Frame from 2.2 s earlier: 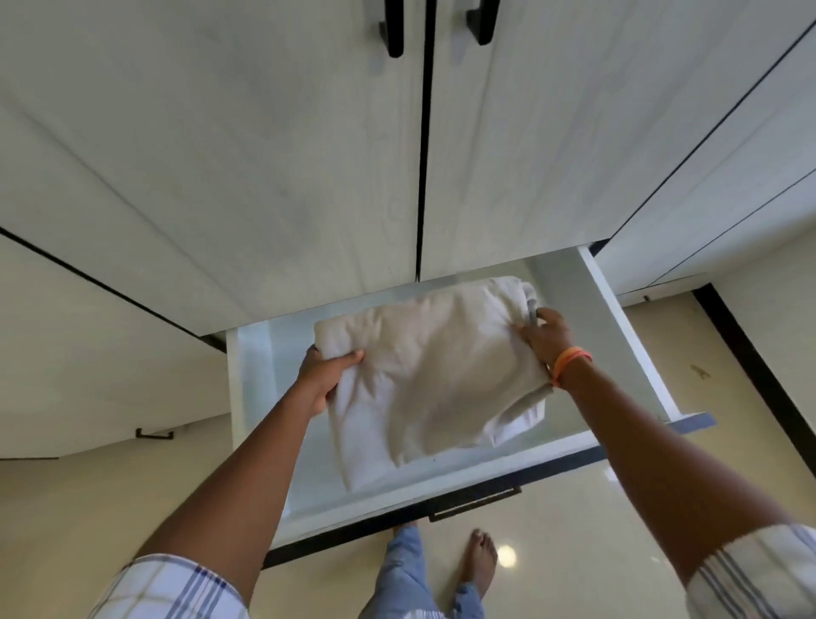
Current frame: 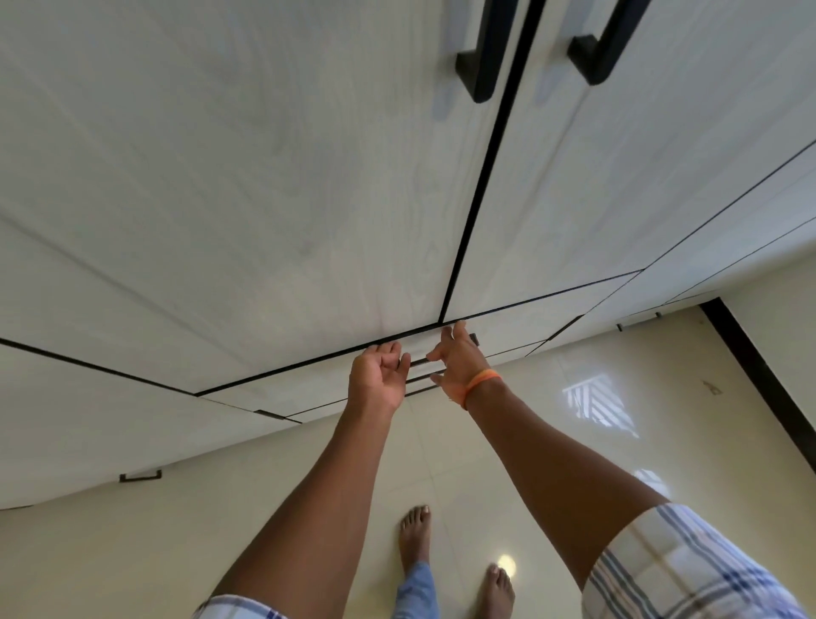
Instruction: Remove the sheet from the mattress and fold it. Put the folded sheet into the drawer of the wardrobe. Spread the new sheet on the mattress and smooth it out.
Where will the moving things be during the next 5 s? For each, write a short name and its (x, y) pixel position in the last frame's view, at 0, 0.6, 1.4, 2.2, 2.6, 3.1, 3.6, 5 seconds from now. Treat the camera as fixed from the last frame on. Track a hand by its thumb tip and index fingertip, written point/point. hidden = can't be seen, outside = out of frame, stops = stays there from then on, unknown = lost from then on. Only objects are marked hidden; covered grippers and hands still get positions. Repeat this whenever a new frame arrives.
left hand: (399, 365)/(376, 347) (410, 385)/(415, 374) outside unknown
right hand: (435, 356)/(448, 323) (530, 393)/(519, 382) outside unknown

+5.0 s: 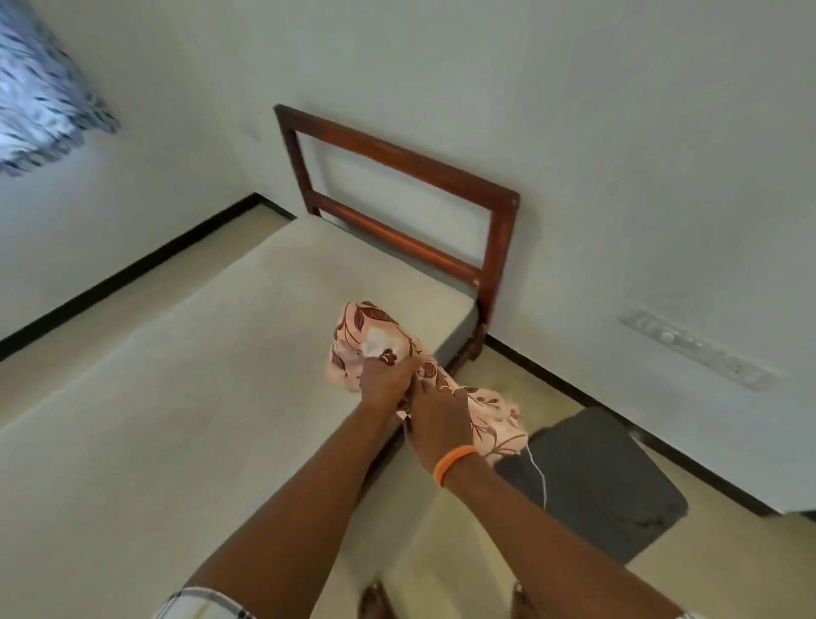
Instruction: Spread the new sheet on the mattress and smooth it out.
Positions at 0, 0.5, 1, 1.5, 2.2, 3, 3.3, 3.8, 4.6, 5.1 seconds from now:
peach floral sheet: (418, 370) (284, 381) (240, 301) (212, 267) (180, 283) (188, 253) (161, 264) (139, 265) (143, 231) (96, 253)
left hand: (428, 360)/(411, 361) (251, 331)/(265, 305) (186, 251)/(140, 234) (143, 249)/(140, 246) (107, 187)/(131, 198) (36, 206)/(49, 193) outside (60, 147)/(51, 170) outside outside
right hand: (406, 412)/(407, 377) (280, 318)/(288, 250) (192, 231)/(204, 223) (160, 189)/(150, 192) (147, 191)/(142, 204) (168, 150)/(160, 154) (136, 153)/(145, 163) (101, 176)/(100, 168) (144, 113)/(143, 121) outside/(6, 142)

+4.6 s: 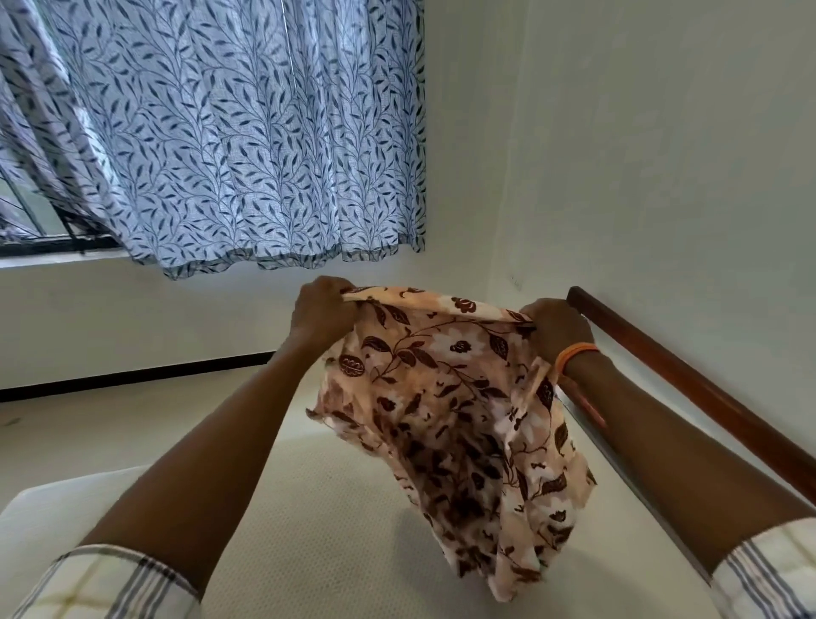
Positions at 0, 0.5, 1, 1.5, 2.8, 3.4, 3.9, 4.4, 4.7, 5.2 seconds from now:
peach floral sheet: (456, 421) (418, 439) (405, 476) (444, 452) (459, 465) (448, 490) (448, 481) (446, 461) (444, 479) (452, 449)
left hand: (358, 301)/(360, 300) (425, 281)/(426, 300) (430, 339)/(430, 347) (395, 368)/(402, 390) (445, 320)/(449, 332) (427, 335)/(434, 333) (498, 345)/(482, 345) (436, 286)/(415, 291) (471, 372)/(461, 294) (423, 264)/(441, 237)
right hand: (532, 327)/(530, 338) (395, 374)/(427, 335) (425, 338)/(419, 345) (449, 308)/(444, 323) (510, 322)/(501, 328) (505, 351)/(513, 365) (464, 375)/(462, 347) (501, 442)/(516, 434) (501, 342)/(507, 348) (493, 371)/(508, 383)

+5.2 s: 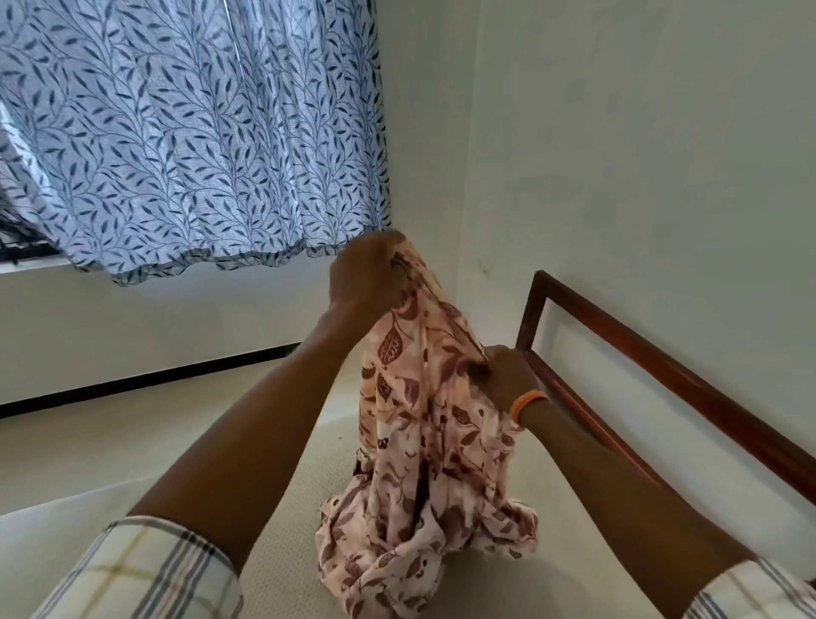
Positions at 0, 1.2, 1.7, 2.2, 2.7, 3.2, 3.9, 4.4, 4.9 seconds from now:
peach floral sheet: (423, 447) (458, 470) (438, 461) (470, 459) (465, 444) (464, 422) (458, 450) (478, 441) (478, 436)
left hand: (382, 260)/(399, 230) (458, 262)/(466, 271) (437, 301)/(454, 236) (482, 314)/(449, 277) (418, 304)/(434, 324) (448, 385)/(445, 384) (413, 384)/(410, 370) (437, 385)/(402, 334) (411, 354)/(416, 373)
right hand: (461, 364)/(477, 374) (413, 316)/(440, 287) (454, 302)/(456, 279) (477, 263)/(461, 257) (513, 264)/(497, 269) (513, 227)/(511, 235) (472, 268)/(468, 273) (490, 244)/(478, 237) (519, 249)/(515, 246)

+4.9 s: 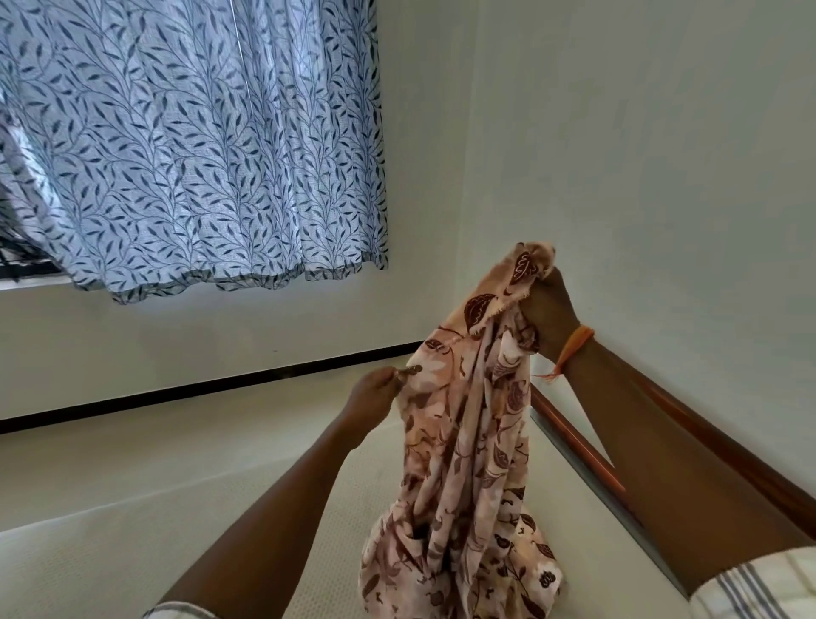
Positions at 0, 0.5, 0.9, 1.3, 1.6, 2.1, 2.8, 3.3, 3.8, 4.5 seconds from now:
peach floral sheet: (465, 453) (443, 479) (461, 431) (432, 465) (439, 446) (426, 464) (454, 484) (503, 461) (542, 460) (580, 535)
left hand: (403, 373)/(407, 392) (441, 280)/(432, 295) (387, 360)/(395, 377) (423, 279)/(423, 298) (403, 353)/(382, 351) (442, 338)/(441, 319) (469, 331)/(485, 343) (523, 415)/(483, 364) (494, 353)/(506, 362) (600, 395)/(599, 397)
right hand: (504, 276)/(499, 273) (431, 323)/(431, 320) (498, 249)/(482, 224) (433, 331)/(420, 300) (491, 267)/(476, 251) (453, 298)/(434, 284) (441, 358)/(451, 323) (560, 310)/(526, 309) (705, 369)/(702, 390) outside

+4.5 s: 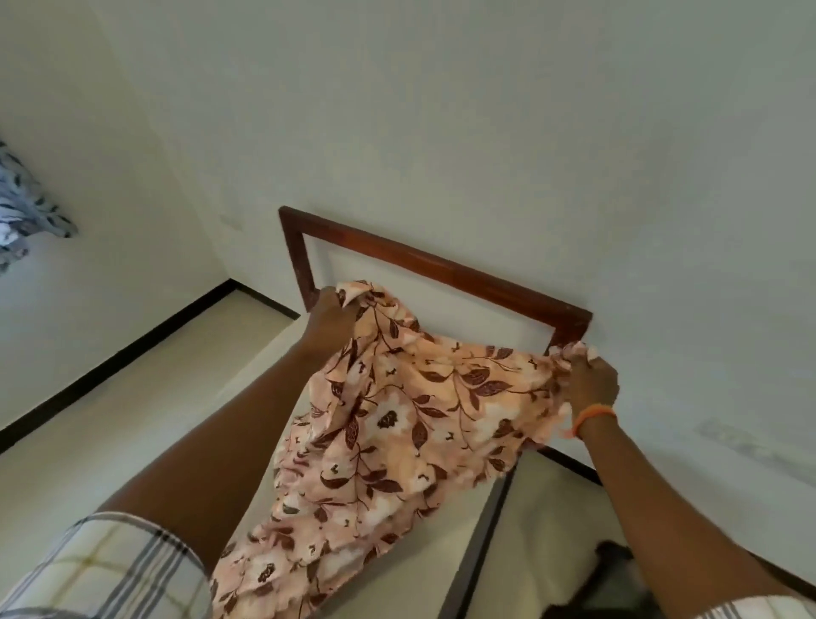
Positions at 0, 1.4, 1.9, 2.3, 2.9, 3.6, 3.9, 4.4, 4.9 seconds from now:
peach floral sheet: (389, 434) (400, 434) (390, 445) (389, 441) (375, 459) (377, 450) (357, 396) (341, 401) (358, 426)
left hand: (358, 297)/(359, 298) (363, 380)/(365, 386) (382, 395)/(375, 396) (364, 419)/(356, 397) (266, 474)/(245, 480) (347, 421)/(344, 430) (291, 380)/(287, 376) (345, 407)/(325, 395) (390, 430)/(369, 417)
right hand: (576, 348)/(560, 358) (421, 371)/(419, 366) (409, 374)/(408, 379) (388, 388)/(385, 362) (389, 381)/(389, 376) (367, 380)/(370, 379) (322, 317)/(316, 307) (344, 380)/(337, 363) (406, 407)/(405, 385)

